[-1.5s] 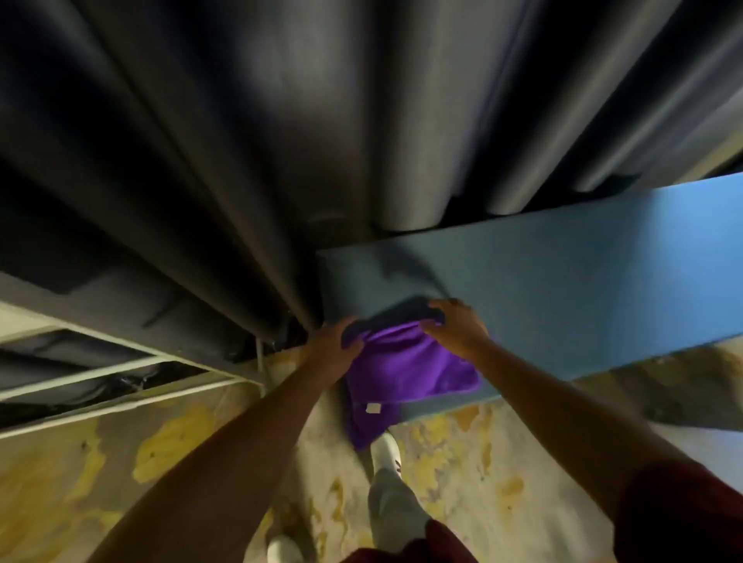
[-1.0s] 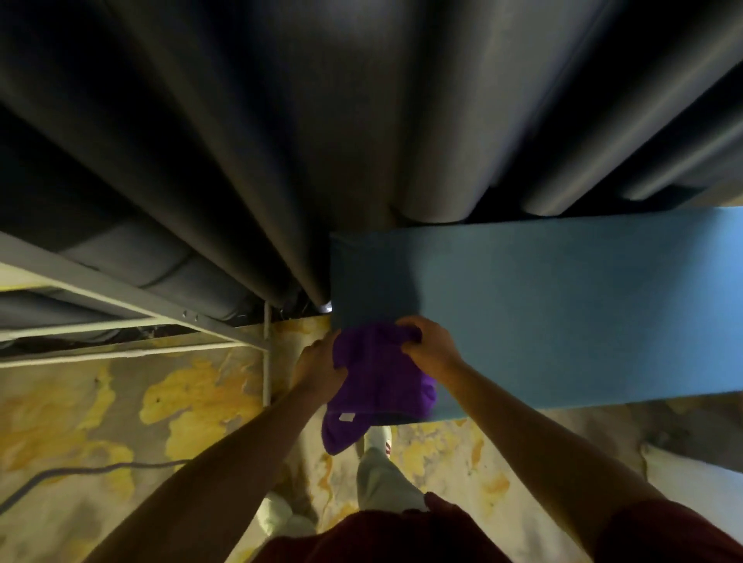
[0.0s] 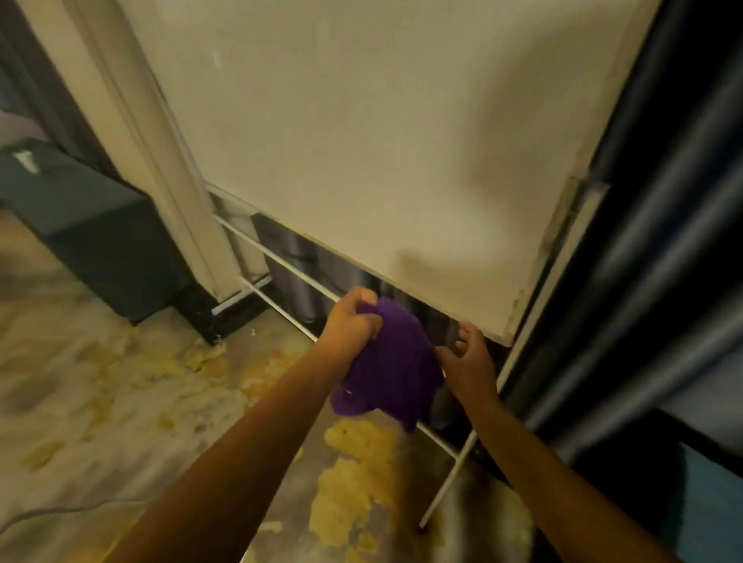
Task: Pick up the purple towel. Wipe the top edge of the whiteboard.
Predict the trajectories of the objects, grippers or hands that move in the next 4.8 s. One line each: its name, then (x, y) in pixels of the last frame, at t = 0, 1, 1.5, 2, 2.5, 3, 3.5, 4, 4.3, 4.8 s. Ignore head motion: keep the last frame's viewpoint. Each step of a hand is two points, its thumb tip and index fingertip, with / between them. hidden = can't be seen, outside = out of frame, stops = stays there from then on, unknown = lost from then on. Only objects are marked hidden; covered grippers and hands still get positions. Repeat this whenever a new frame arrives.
purple towel: (391, 364) (147, 114) (81, 65) (80, 29) outside outside outside outside outside outside
left hand: (373, 336)/(379, 314) (115, 53)/(125, 57) (42, 17)/(49, 12) outside/(83, 4) outside outside outside outside outside outside
right hand: (435, 348)/(458, 326) (121, 62)/(135, 67) (74, 31)/(88, 36) outside outside outside outside outside outside outside

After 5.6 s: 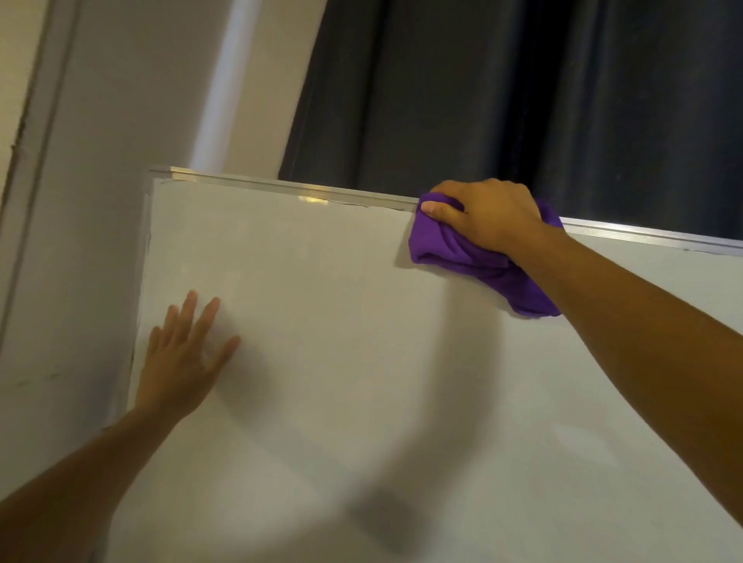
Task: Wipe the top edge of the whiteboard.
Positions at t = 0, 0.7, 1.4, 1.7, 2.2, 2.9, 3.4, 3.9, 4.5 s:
purple towel: (478, 255) (434, 243) (329, 229) (410, 242) (628, 279) (741, 301) (739, 299) (632, 286) outside
left hand: (234, 344)/(214, 298) (317, 310)/(304, 260) (325, 309)/(312, 263) (341, 313)/(329, 267) (334, 314)/(323, 266) (576, 326)/(571, 273) (568, 335)/(564, 277) (550, 330)/(544, 278) (560, 331)/(561, 282)
right hand: (427, 203)/(431, 186) (372, 198)/(395, 192) (270, 184)/(288, 178) (350, 195)/(358, 189) (567, 225)/(567, 212) (690, 240)/(665, 206) (675, 240)/(652, 217) (584, 235)/(563, 212) outside

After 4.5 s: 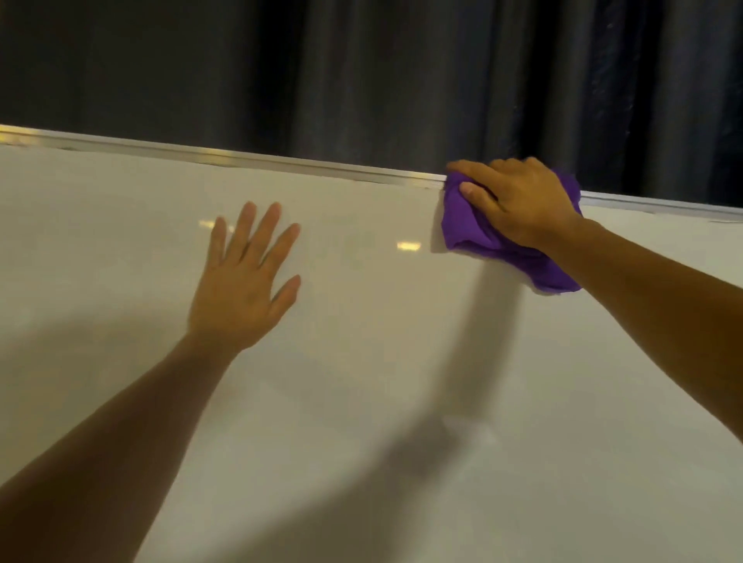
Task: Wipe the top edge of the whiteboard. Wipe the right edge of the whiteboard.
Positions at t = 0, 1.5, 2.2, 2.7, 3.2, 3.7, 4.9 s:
purple towel: (503, 238) (675, 258) outside outside outside outside outside
left hand: (294, 275)/(288, 220) (545, 305)/(536, 251) (622, 307)/(599, 255) outside outside outside outside/(737, 266)
right hand: (465, 184)/(456, 159) (654, 196)/(632, 176) outside outside outside outside outside

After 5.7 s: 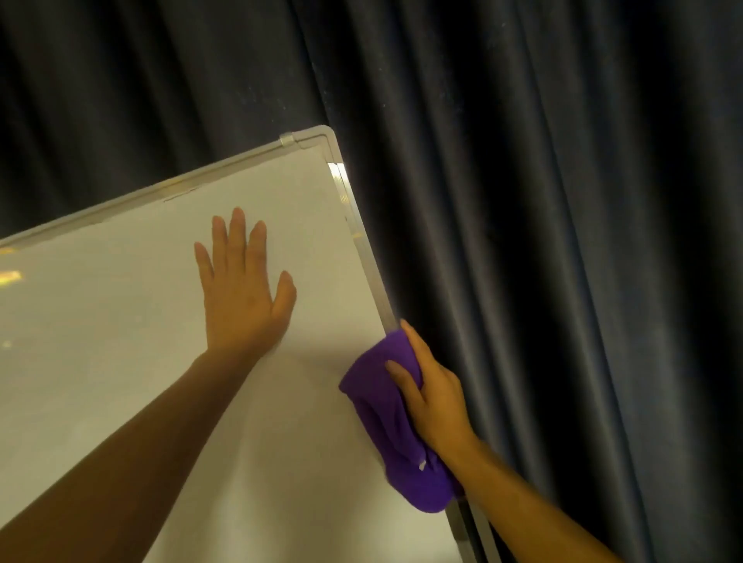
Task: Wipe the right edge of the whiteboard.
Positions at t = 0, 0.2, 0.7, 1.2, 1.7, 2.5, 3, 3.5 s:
purple towel: (397, 418) (359, 317) (353, 305) (408, 451) (407, 470) (468, 413) (460, 509) outside
left hand: (288, 267)/(257, 222) (284, 296)/(261, 246) (284, 296)/(259, 254) (286, 293)/(261, 253) (305, 296)/(282, 263) (356, 383)/(341, 342) (362, 376)/(335, 337) (369, 372)/(335, 337)
right hand: (391, 363)/(406, 321) (354, 255)/(379, 215) (353, 246)/(366, 206) (405, 408)/(415, 359) (413, 419)/(418, 378) (486, 373)/(485, 353) (472, 460)/(466, 436) (494, 535)/(482, 516)

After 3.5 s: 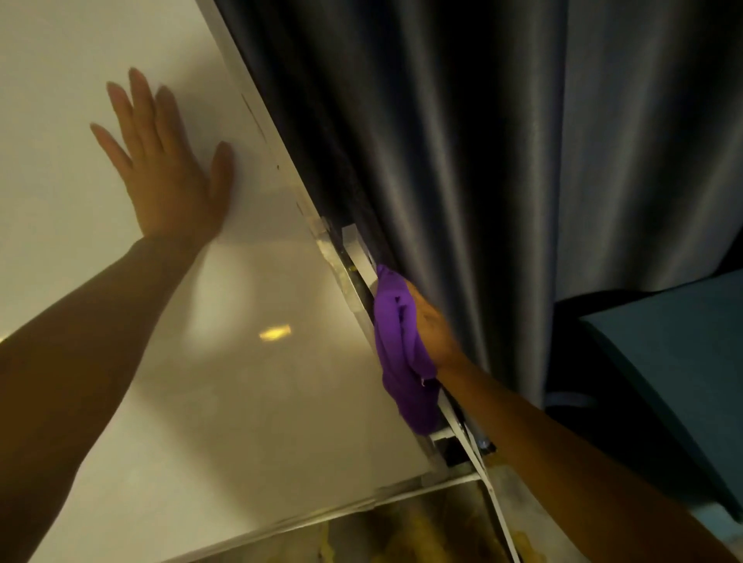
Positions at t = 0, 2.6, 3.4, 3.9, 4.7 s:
purple towel: (403, 346) (462, 417) (445, 355) (402, 338) (398, 378)
left hand: (221, 134)/(154, 83) (210, 138)/(138, 97) (222, 134)/(159, 86) (227, 129)/(158, 84) (264, 231)/(213, 176)
right hand: (403, 297)/(396, 283) (425, 397)/(430, 359) (394, 348)/(389, 280) (397, 279)/(423, 238) (426, 308)/(433, 333)

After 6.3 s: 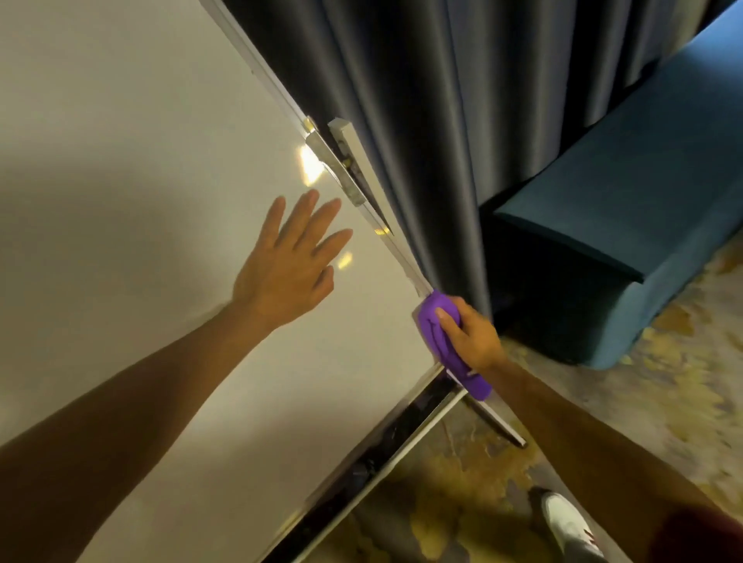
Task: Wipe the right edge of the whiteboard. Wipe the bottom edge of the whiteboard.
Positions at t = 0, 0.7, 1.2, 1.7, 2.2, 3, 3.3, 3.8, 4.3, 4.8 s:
purple towel: (443, 339) (434, 352) (431, 359) (386, 422) (416, 378) (307, 510) outside (259, 556) outside outside
left hand: (339, 269)/(345, 215) (377, 307)/(376, 254) (378, 312)/(379, 257) (382, 328)/(383, 268) (288, 391)/(309, 350) (274, 440)/(292, 381) (266, 444)/(285, 383) outside outside outside
right hand: (442, 309)/(440, 305) (454, 329)/(469, 318) (450, 344)/(466, 328) (407, 410)/(420, 395) (435, 362)/(453, 348) (323, 496)/(342, 475) (272, 551)/(293, 525) (270, 547)/(291, 519) outside outside

